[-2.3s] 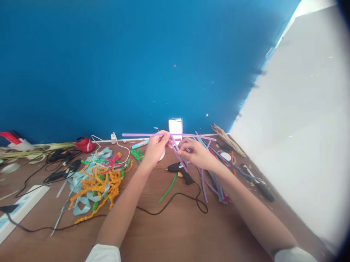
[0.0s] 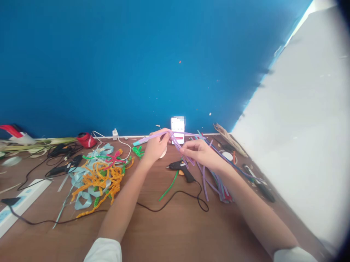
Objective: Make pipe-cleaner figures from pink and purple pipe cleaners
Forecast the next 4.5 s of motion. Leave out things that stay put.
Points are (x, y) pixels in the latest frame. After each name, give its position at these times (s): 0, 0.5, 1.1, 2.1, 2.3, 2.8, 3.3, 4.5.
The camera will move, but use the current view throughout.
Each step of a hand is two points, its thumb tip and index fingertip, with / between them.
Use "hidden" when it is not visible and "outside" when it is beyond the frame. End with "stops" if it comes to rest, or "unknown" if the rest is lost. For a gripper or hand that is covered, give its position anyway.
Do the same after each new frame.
purple pipe-cleaner figure: (170, 133) (165, 130) (161, 127) (158, 128) (158, 128) (164, 128) (164, 126) (165, 131)
left hand: (171, 132)/(175, 136) (168, 129)/(171, 130) (161, 125)/(164, 126) (155, 127)/(160, 119) (157, 128)/(162, 119) (161, 127)/(166, 125) (161, 125)/(165, 124) (163, 131)/(166, 129)
right hand: (180, 150)/(184, 159) (180, 152)/(183, 159) (180, 150)/(182, 155) (178, 147)/(179, 145) (180, 144)/(181, 148) (187, 142)/(187, 149) (187, 141)/(190, 149) (198, 138)/(200, 145)

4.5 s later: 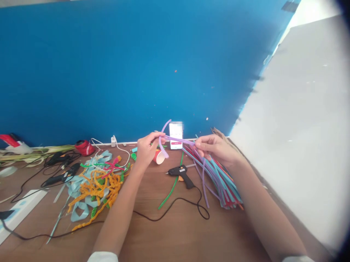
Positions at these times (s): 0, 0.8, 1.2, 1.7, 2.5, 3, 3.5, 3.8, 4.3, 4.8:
purple pipe-cleaner figure: (163, 138) (171, 142) (178, 146) (174, 142) (171, 142) (178, 146) (176, 146) (169, 141) stops
left hand: (160, 138)/(164, 136) (169, 142)/(173, 143) (177, 147)/(181, 148) (177, 144)/(177, 150) (170, 141)/(171, 146) (179, 146)/(181, 151) (178, 146)/(179, 152) (168, 140)/(170, 145) stops
right hand: (195, 144)/(197, 151) (192, 141)/(190, 138) (183, 148)/(182, 148) (184, 148)/(182, 149) (187, 145)/(187, 149) (181, 149)/(182, 156) (182, 150)/(182, 155) (189, 144)/(191, 151) (185, 147)/(188, 151) (186, 146)/(189, 151)

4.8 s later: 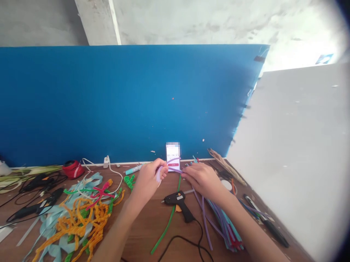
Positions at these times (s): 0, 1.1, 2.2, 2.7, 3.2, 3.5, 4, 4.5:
purple pipe-cleaner figure: (167, 167) (163, 165) (164, 168) (163, 189) (172, 176) (176, 177) stops
left hand: (166, 167)/(168, 173) (166, 163)/(165, 167) (165, 167)/(166, 168) (164, 183)/(163, 186) (173, 174)/(172, 175) (177, 175)/(178, 175) (179, 174)/(179, 173) (183, 183)/(186, 173)
right hand: (184, 173)/(187, 178) (194, 165)/(191, 165) (195, 170)/(191, 175) (195, 205)/(190, 214) (184, 185)/(184, 190) (182, 181)/(182, 190) (181, 179)/(181, 186) (181, 179)/(179, 183)

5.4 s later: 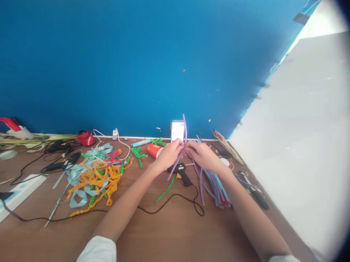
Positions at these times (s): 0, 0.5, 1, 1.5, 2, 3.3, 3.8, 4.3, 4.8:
purple pipe-cleaner figure: (184, 147) (183, 143) (183, 142) (186, 147) (182, 145) (181, 140) (184, 143) stops
left hand: (183, 146)/(185, 149) (183, 144)/(184, 146) (180, 144)/(184, 143) (178, 151)/(185, 143) (178, 148)/(185, 144) (182, 140)/(181, 144) (186, 142)/(186, 147) stops
right hand: (188, 148)/(188, 153) (187, 145)/(184, 145) (190, 146)/(186, 145) (189, 147)/(186, 146) (187, 145)/(187, 148) (190, 143)/(187, 138) (187, 147)/(180, 143) (188, 145)/(183, 142) (187, 143)/(186, 146)

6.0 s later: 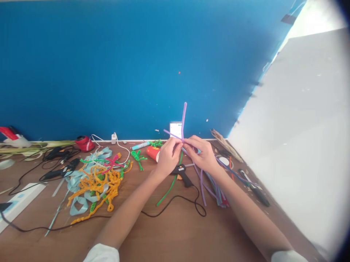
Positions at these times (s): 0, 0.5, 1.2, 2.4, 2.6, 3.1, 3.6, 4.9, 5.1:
purple pipe-cleaner figure: (182, 142) (183, 143) (183, 144) (181, 142) (182, 142) (180, 145) (182, 143) (185, 149) (186, 150)
right hand: (186, 145)/(180, 143) (187, 144)/(180, 146) (187, 146)/(181, 148) (184, 150)/(183, 154) (186, 151)/(187, 155) (186, 153)/(187, 157) (188, 145)/(186, 149) (187, 151)/(193, 157) (188, 152)/(193, 159)

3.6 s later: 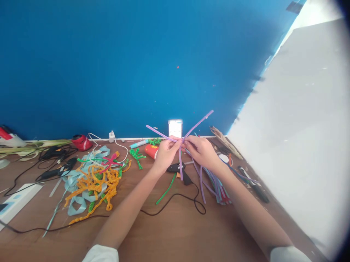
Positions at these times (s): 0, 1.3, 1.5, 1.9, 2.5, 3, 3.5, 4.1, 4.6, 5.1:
purple pipe-cleaner figure: (181, 141) (184, 147) (185, 148) (186, 147) (173, 138) (167, 138) (165, 137) (163, 136) (162, 135) (161, 134)
left hand: (183, 140)/(184, 142) (185, 144)/(183, 149) (187, 144)/(185, 150) (187, 142)/(185, 148) (176, 138)/(175, 137) (170, 137)/(172, 136) (167, 138)/(169, 133) (164, 138)/(167, 133) (164, 136)/(166, 133) (163, 134)/(164, 132)
right hand: (187, 143)/(184, 147) (186, 149)/(192, 156) (187, 150)/(192, 157) (189, 150)/(192, 158) (188, 132)/(183, 134) (180, 119)/(180, 124) (181, 128)/(179, 126) (179, 129)/(179, 127) (177, 124)/(178, 126) (184, 122)/(182, 125)

